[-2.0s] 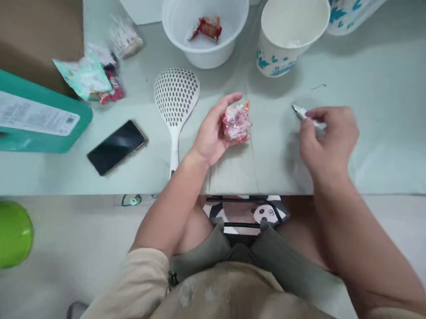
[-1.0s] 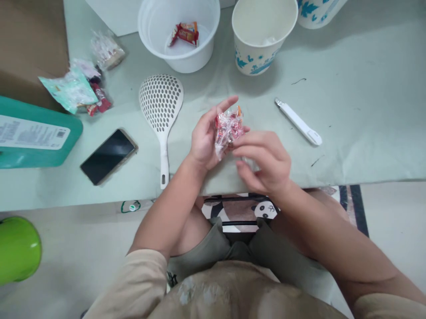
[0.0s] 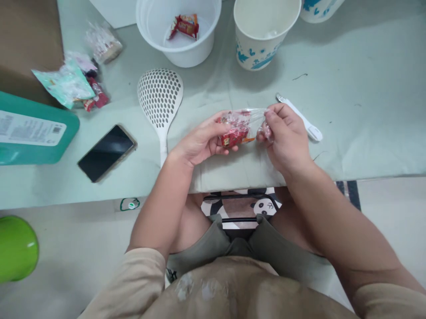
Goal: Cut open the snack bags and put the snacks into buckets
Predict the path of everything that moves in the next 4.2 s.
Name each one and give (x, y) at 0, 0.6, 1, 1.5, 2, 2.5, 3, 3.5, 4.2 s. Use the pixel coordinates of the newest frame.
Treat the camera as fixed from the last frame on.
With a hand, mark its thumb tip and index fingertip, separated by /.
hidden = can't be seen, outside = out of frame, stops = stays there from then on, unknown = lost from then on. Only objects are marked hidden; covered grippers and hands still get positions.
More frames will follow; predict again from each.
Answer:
clear plastic snack wrap: (241, 126) (252, 122) (246, 103) (225, 112) (213, 106) (234, 121) (232, 121) (238, 118) (238, 116)
red candy with cream label: hidden hidden hidden (223, 139) (214, 129) (227, 144) (215, 144) (215, 144) (231, 148)
orange and red candy: hidden hidden hidden hidden (227, 122) (239, 140) (231, 138) stops
red candy with white pattern: hidden hidden hidden (223, 108) (206, 97) (243, 115) (247, 118) stops
red and gold candy: hidden hidden hidden hidden hidden (229, 110) (221, 118) stops
red candy with speckled wrapper: hidden hidden hidden hidden (201, 116) (225, 127) (217, 133) stops
left hand: (236, 124)/(240, 117) (230, 132)/(236, 118) (235, 122)/(232, 106) (220, 107)/(224, 107) (198, 101)/(210, 97) (224, 108)/(226, 113) (215, 126)/(207, 118) (224, 134)/(219, 145) (220, 145)/(219, 152)
right hand: (266, 110)/(261, 119) (298, 95)/(278, 102) (241, 130)/(244, 122) (235, 150)/(233, 151) (254, 122)/(255, 128) (251, 131)/(254, 114) (260, 126)/(262, 113) (269, 118)/(272, 106) (228, 151)/(225, 143)

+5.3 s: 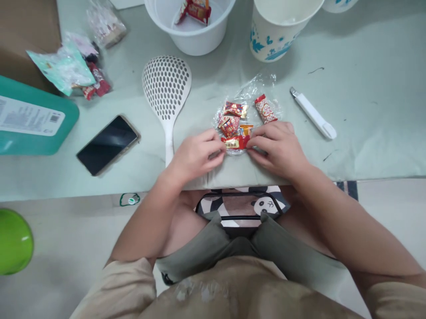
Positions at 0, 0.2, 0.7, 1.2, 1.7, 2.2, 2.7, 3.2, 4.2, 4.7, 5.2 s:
clear plastic snack wrap: (246, 115) (246, 115) (248, 119) (247, 118) (246, 120) (247, 120) (247, 120) (244, 134) (252, 115) (238, 136) (232, 132)
red candy with cream label: (234, 144) (234, 143) (242, 147) (239, 148) (240, 149) (243, 147) (242, 151) (285, 108) (272, 142) (260, 96) (203, 24)
orange and red candy: (246, 130) (246, 130) (246, 130) (247, 134) (248, 137) (257, 136) (268, 135) (282, 135) (264, 147) (266, 101) hidden
left hand: (220, 152)/(223, 156) (215, 150)/(217, 154) (220, 154)/(223, 152) (219, 140)/(223, 126) (218, 127)/(218, 133) (233, 138)/(236, 130) (230, 134)/(226, 132) (230, 112)/(217, 116) (265, 126)/(260, 121) (214, 62)/(208, 87) (193, 59)/(191, 77)
right hand: (247, 148)/(246, 149) (253, 146)/(251, 149) (262, 154)/(268, 159) (241, 141)/(236, 138) (238, 150)/(240, 133) (244, 150)/(240, 140) (243, 154)/(238, 148) (282, 117)/(280, 112) (270, 107)/(255, 113) (247, 66)/(257, 55) outside

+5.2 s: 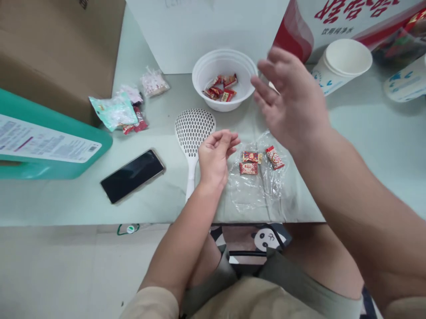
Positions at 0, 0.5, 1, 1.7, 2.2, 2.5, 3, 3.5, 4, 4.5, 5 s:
clear plastic snack wrap: (260, 177) (265, 173) (268, 174) (260, 180) (261, 179) (261, 181) (259, 182) (256, 181) (259, 174) (257, 171) (258, 168)
red candy with white pattern: (274, 158) (274, 155) (294, 153) (269, 158) (259, 169) (279, 158) (263, 92) hidden hidden hidden hidden
red and gold candy: (251, 157) (251, 157) (251, 157) (257, 155) (252, 165) (271, 156) (255, 91) hidden hidden hidden hidden
red candy with speckled wrapper: (248, 168) (248, 168) (248, 168) (248, 168) (248, 166) (263, 155) (247, 91) hidden hidden hidden hidden
left hand: (235, 126)/(228, 133) (249, 156)/(256, 151) (249, 182)/(253, 147) (240, 178)/(246, 145) (239, 177)/(248, 145) (240, 178)/(246, 145) (245, 162)/(245, 143) (241, 155)/(237, 145) (232, 153)/(234, 156) (242, 148)/(235, 145) (226, 136)/(227, 143)
right hand: (268, 72)/(266, 59) (272, 161)/(272, 151) (289, 162)/(281, 152) (258, 164)/(254, 154) (253, 173)/(253, 169) (262, 162)/(261, 160) (243, 100)/(261, 110) (280, 144)/(268, 140) (270, 170)/(262, 165) (267, 170)/(261, 169) (267, 170)/(260, 169)

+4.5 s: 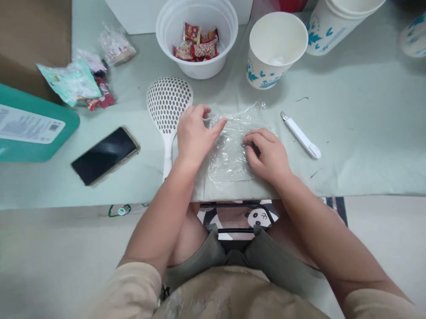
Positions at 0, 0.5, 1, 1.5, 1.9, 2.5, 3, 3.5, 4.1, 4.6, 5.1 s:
clear plastic snack wrap: (233, 146) (233, 143) (239, 149) (231, 159) (239, 150) (240, 135) (226, 131) (244, 115) (235, 130) (255, 137) (255, 117)
left hand: (221, 123)/(213, 119) (201, 109)/(200, 115) (215, 111)/(211, 120) (206, 103)/(212, 119) (215, 117)/(217, 131) (198, 102)/(201, 115) (187, 97)/(198, 108) (211, 108)/(223, 126) (203, 129)/(186, 149) (210, 122)/(205, 141) (233, 124)/(234, 131)
right hand: (249, 147)/(242, 146) (249, 147)/(242, 146) (268, 123)/(268, 106) (253, 130)/(256, 137) (266, 129)/(268, 137) (282, 120)/(275, 128) (243, 140)/(245, 139) (278, 115)/(275, 121) (297, 117)/(287, 117) (272, 138)/(265, 149) (270, 125)/(270, 134)

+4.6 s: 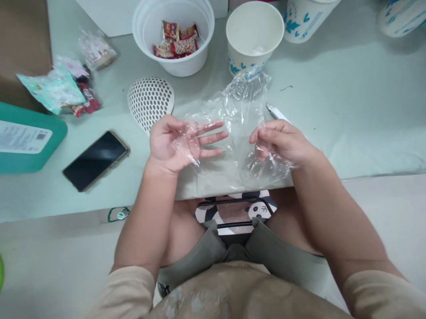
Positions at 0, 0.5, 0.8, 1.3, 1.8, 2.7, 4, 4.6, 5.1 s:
clear plastic snack wrap: (236, 128) (237, 109) (243, 106) (234, 127) (233, 129) (240, 130) (237, 118) (236, 116) (230, 128)
left hand: (189, 117)/(188, 137) (215, 118)/(218, 125) (203, 120)/(208, 124) (211, 119)/(214, 133) (203, 134)/(210, 137) (199, 133)/(201, 133) (206, 123)/(198, 111) (207, 117)/(200, 123) (203, 143)/(206, 142)
right hand: (252, 128)/(250, 141) (253, 117)/(254, 125) (266, 110)/(265, 113) (253, 127)/(249, 128) (253, 138)/(248, 141) (273, 128)/(273, 133) (260, 119)/(266, 119) (273, 114)/(270, 119) (255, 137)/(255, 135)

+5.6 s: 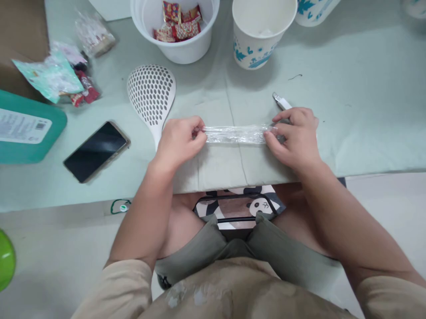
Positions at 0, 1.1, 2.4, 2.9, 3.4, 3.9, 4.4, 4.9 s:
clear plastic snack wrap: (235, 135) (241, 127) (235, 128) (221, 139) (248, 116) (236, 141) (261, 123) (242, 150)
left hand: (201, 138)/(204, 137) (217, 130)/(210, 132) (197, 111)/(196, 121) (202, 111)/(188, 108) (215, 130)/(200, 127) (224, 129)/(217, 124) (252, 145)/(241, 143) (255, 138)/(244, 142)
right hand: (264, 132)/(270, 141) (265, 130)/(264, 129) (272, 117)/(273, 142) (249, 178)/(248, 185) (281, 118)/(255, 111) (252, 151)/(250, 162) (257, 132)/(239, 119) (243, 158)/(240, 168)

